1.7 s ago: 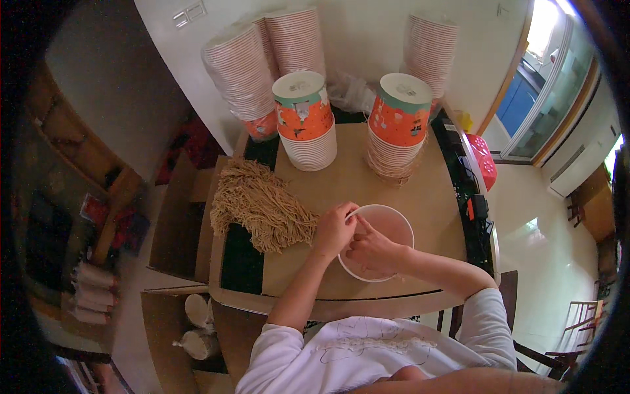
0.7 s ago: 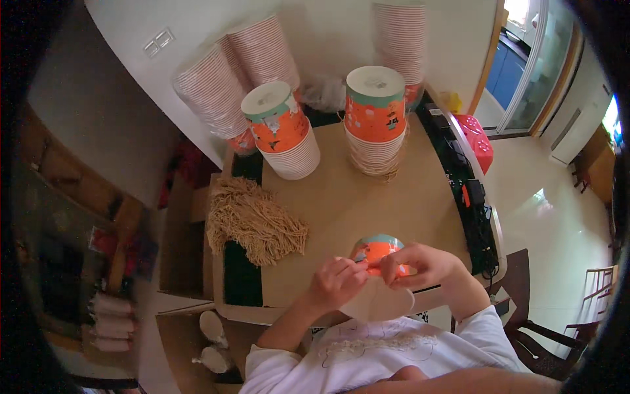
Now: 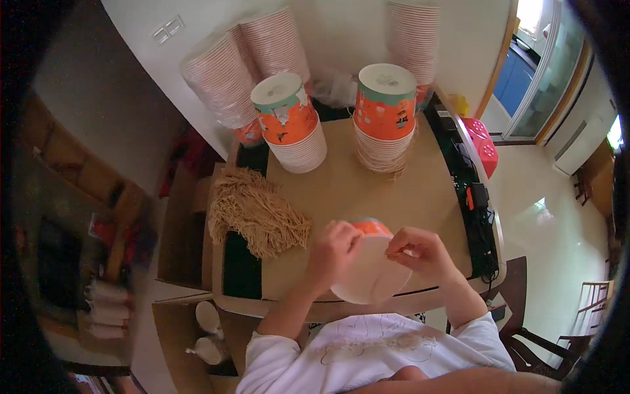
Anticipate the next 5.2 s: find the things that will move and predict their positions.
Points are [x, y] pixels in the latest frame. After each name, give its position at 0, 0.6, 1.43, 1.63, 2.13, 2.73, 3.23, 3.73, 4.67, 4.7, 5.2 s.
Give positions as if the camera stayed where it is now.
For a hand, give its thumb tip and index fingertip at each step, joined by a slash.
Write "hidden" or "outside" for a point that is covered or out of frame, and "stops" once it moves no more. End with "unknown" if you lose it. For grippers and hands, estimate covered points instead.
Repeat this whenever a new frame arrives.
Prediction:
orange and teal paper bucket with white inside: [371, 262] [378, 256] stops
piece of tan twine: [379, 278] [382, 272] [385, 272] [387, 278] [386, 275] [390, 274] [384, 273] [383, 271] [387, 268] [387, 268] [392, 254]
left hand: [359, 241]/[358, 237] [357, 221]/[357, 218] [359, 226]/[359, 226] [354, 219]/[356, 222] [365, 227]/[364, 226] [364, 225]/[359, 229] [348, 216]/[353, 211] [354, 227]/[363, 220] [353, 218]/[357, 214] [351, 214]/[356, 211] [355, 204]/[358, 200]
right hand: [390, 260]/[390, 255] [367, 230]/[363, 234] [368, 232]/[367, 238] [371, 229]/[370, 236] [369, 231]/[368, 236] [369, 227]/[369, 233] [365, 233]/[364, 236] [366, 229]/[364, 233] [364, 231]/[358, 233] [363, 231]/[356, 232] [361, 211]/[367, 209]

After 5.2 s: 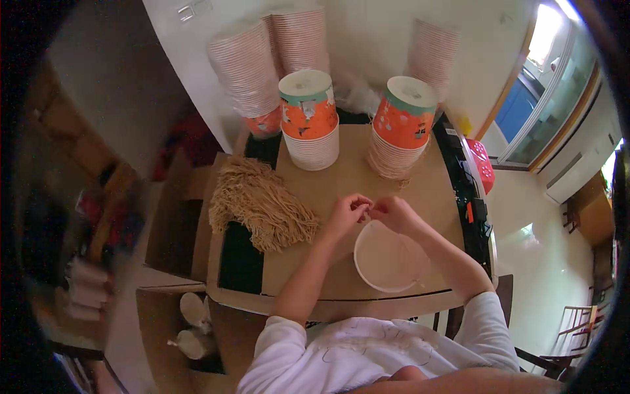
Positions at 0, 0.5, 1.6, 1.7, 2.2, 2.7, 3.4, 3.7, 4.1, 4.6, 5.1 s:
orange and teal paper bucket with white inside: [392, 254] [395, 256] [375, 255] [374, 256] [377, 259] stops
piece of tan twine: [399, 257] [390, 254] [371, 255] [370, 255] [366, 264] [369, 271] [373, 271] [365, 267] [376, 265] [383, 265] [387, 270]
left hand: [367, 205]/[370, 202] [377, 230]/[373, 228] [366, 209]/[364, 201] [370, 212]/[368, 208] [368, 215]/[366, 214] [369, 212]/[366, 212] [372, 211]/[370, 209] [369, 213]/[367, 214] [372, 219]/[371, 216] [356, 215]/[358, 202] [356, 215]/[352, 214]
right hand: [373, 213]/[378, 212] [385, 208]/[390, 211] [376, 209]/[374, 210] [374, 209]/[372, 209] [412, 281]/[410, 275] [382, 307]/[380, 303] [388, 300]/[383, 303] [417, 254]/[410, 253] [371, 211]/[370, 211] [366, 215]/[367, 215] [365, 210]/[365, 210]

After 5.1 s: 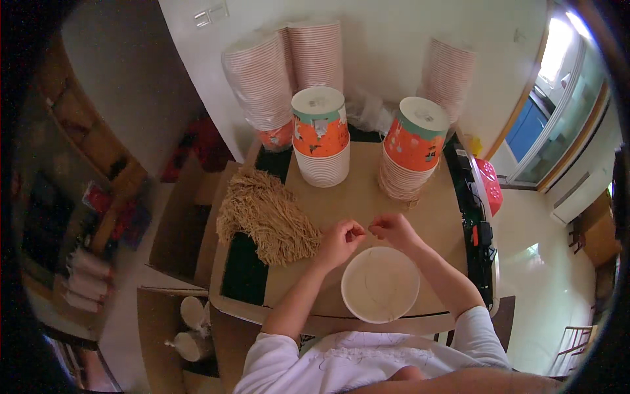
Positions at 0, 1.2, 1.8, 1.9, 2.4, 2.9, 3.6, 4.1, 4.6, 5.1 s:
orange and teal paper bucket with white inside: [380, 284] [356, 281] [359, 296] [356, 296] [379, 295] [377, 295] [377, 295] [378, 292] stops
piece of tan twine: [389, 290] [353, 279] [359, 292] [356, 291] [379, 293] [378, 293] [380, 294] [378, 290] stops
left hand: [362, 235]/[359, 233] [359, 245]/[359, 238] [370, 257]/[368, 255] [365, 265]/[363, 260] [372, 256]/[369, 254] [372, 255]/[377, 253] [374, 253]/[376, 252] [371, 244]/[375, 245] stops
right hand: [372, 230]/[371, 230] [378, 243]/[378, 240] [374, 242]/[374, 240] [376, 241]/[376, 240] [378, 240]/[378, 240] [382, 246]/[381, 246] [383, 250]/[383, 250] [381, 248]/[383, 246] stops

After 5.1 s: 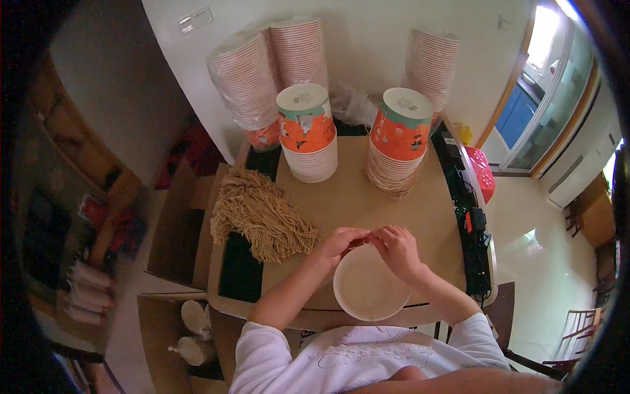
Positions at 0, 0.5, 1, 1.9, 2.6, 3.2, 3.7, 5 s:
left hand: [363, 232]/[370, 234] [367, 235]/[370, 234] [364, 233]/[368, 230] [365, 231]/[364, 230] [372, 237]/[371, 242] [368, 237]/[367, 237] [363, 221]/[368, 218] [368, 229]/[369, 228]

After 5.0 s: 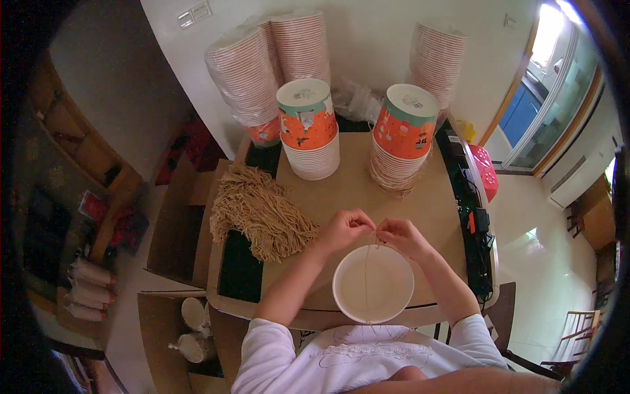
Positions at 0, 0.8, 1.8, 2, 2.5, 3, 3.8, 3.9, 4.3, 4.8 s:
orange and teal paper bucket with white inside: [373, 284] [374, 282] [374, 286] [375, 286] [378, 287] [380, 289] [379, 287] [379, 287] [376, 263] [376, 243]
piece of tan twine: [366, 280] [371, 279] [373, 280] [373, 279] [375, 279] [373, 276] [371, 274] [371, 274] [369, 225] [339, 232]
left hand: [370, 229]/[372, 228] [370, 237]/[369, 237] [369, 235]/[368, 235] [369, 235]/[367, 234] [370, 233]/[367, 232] [366, 231]/[362, 231] [370, 232]/[367, 231] [368, 229]/[365, 230] [345, 222]/[341, 221] [334, 217]/[334, 219]
right hand: [379, 236]/[378, 237] [380, 232]/[378, 234] [385, 230]/[384, 230] [382, 228]/[381, 239] [376, 234]/[377, 243] [382, 243]/[382, 249] [387, 248]/[384, 245] [388, 250]/[385, 247] [414, 245]/[414, 241] [418, 246]/[414, 243]

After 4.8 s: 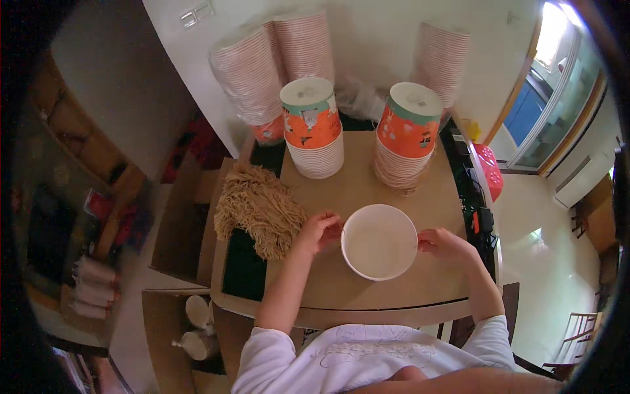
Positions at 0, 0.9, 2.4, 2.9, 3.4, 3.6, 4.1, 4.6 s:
orange and teal paper bucket with white inside: [379, 242] [380, 245] [392, 254] [395, 255] [395, 255] [395, 255] [395, 255] [386, 251]
piece of tan twine: [342, 230] [336, 221] [357, 229] [357, 228] [359, 226] [359, 227] hidden hidden
left hand: [337, 216]/[337, 218] [329, 224]/[330, 219] [351, 246]/[355, 236] [355, 234]/[356, 228] [355, 245]/[358, 239] [356, 249]/[359, 242] [352, 226]/[349, 218] [380, 219]/[377, 207]
right hand: [421, 245]/[417, 242] [340, 218]/[341, 213] [352, 212]/[352, 212] [353, 214]/[353, 212] [356, 211]/[359, 211] [355, 211]/[358, 211] [364, 206]/[360, 202] [436, 245]/[432, 244]

